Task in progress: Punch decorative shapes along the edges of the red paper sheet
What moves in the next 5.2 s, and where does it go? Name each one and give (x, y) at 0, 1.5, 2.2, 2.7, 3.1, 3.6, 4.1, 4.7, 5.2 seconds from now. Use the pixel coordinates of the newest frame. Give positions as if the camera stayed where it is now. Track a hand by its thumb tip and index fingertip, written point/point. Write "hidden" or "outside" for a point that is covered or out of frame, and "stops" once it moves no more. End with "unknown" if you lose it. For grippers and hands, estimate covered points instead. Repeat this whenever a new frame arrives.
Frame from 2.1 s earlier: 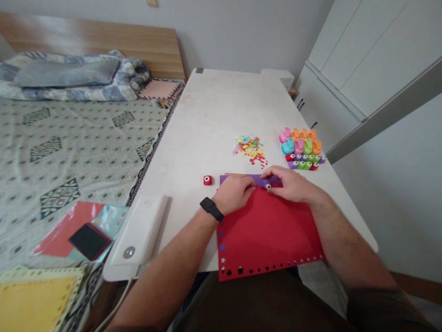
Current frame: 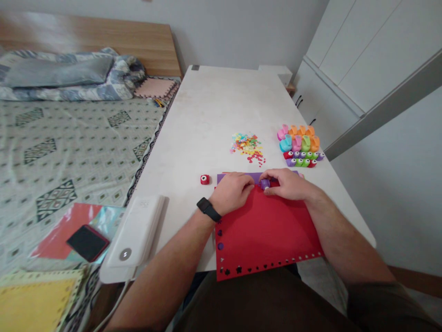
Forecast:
small purple craft punch: (264, 184) (265, 184) (268, 167) (268, 165) (266, 163) (264, 162) (265, 162) (270, 160) (269, 163)
right hand: (267, 192)/(261, 184) (264, 192)/(260, 185) (267, 170)/(263, 168) (272, 160)/(264, 168) (268, 162)/(263, 162) (266, 162)/(262, 162) (267, 162)/(264, 161) stops

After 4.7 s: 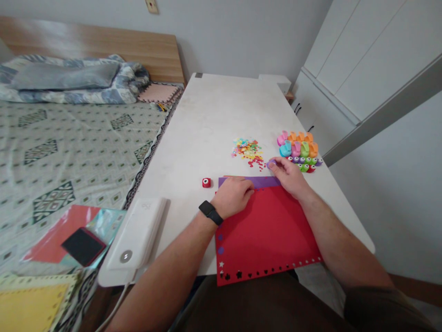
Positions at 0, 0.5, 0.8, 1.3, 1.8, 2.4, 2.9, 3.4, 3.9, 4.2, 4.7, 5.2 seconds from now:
small purple craft punch: (271, 164) (271, 167) (275, 162) (324, 162) (319, 168) stops
small red craft punch: (207, 183) (207, 183) (207, 183) (207, 183) (207, 183) (207, 183) (207, 183) (207, 181) (245, 162) (267, 179) (269, 184) (268, 185)
right hand: (270, 165)/(268, 164) (270, 166)/(267, 165) (275, 163)/(273, 159) (324, 163)/(327, 159) (319, 168)/(320, 165) (327, 161)/(329, 158) (224, 176)/(222, 168) (207, 182)/(207, 180) (246, 164)/(247, 162) (269, 181)/(267, 176) (272, 190)/(267, 183) (270, 192)/(261, 182)

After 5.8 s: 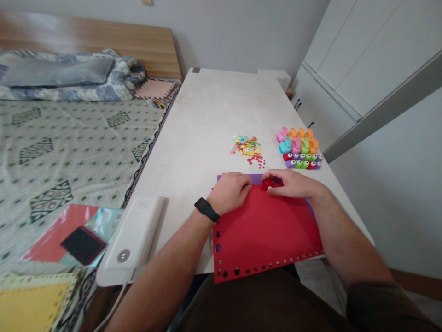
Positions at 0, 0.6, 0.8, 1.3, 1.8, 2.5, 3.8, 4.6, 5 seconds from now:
small red craft punch: (267, 184) (268, 184) (269, 184) (269, 184) (266, 185) (266, 183) (266, 185) (268, 170) (272, 166)
left hand: (249, 186)/(251, 189) (250, 186)/(252, 188) (251, 186)/(252, 188) (250, 186)/(252, 188) (268, 197)/(258, 182) (270, 195)/(262, 185) (270, 194)/(263, 184) (254, 188)/(255, 182) (254, 188)/(255, 184)
right hand: (271, 192)/(263, 183) (270, 193)/(264, 185) (270, 192)/(264, 185) (269, 191)/(265, 186) (266, 192)/(263, 186) (266, 192)/(265, 188) (266, 191)/(263, 186) (267, 175)/(264, 170) (272, 163)/(268, 165)

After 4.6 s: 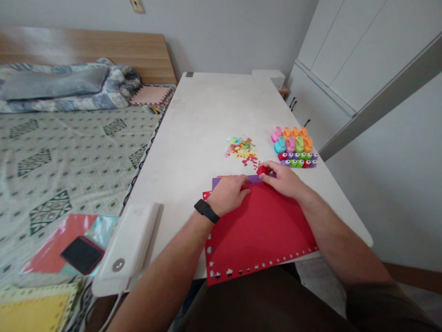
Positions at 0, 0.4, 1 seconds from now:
right hand: (261, 176)/(258, 172) (265, 165)/(262, 166) (260, 172)/(257, 176)

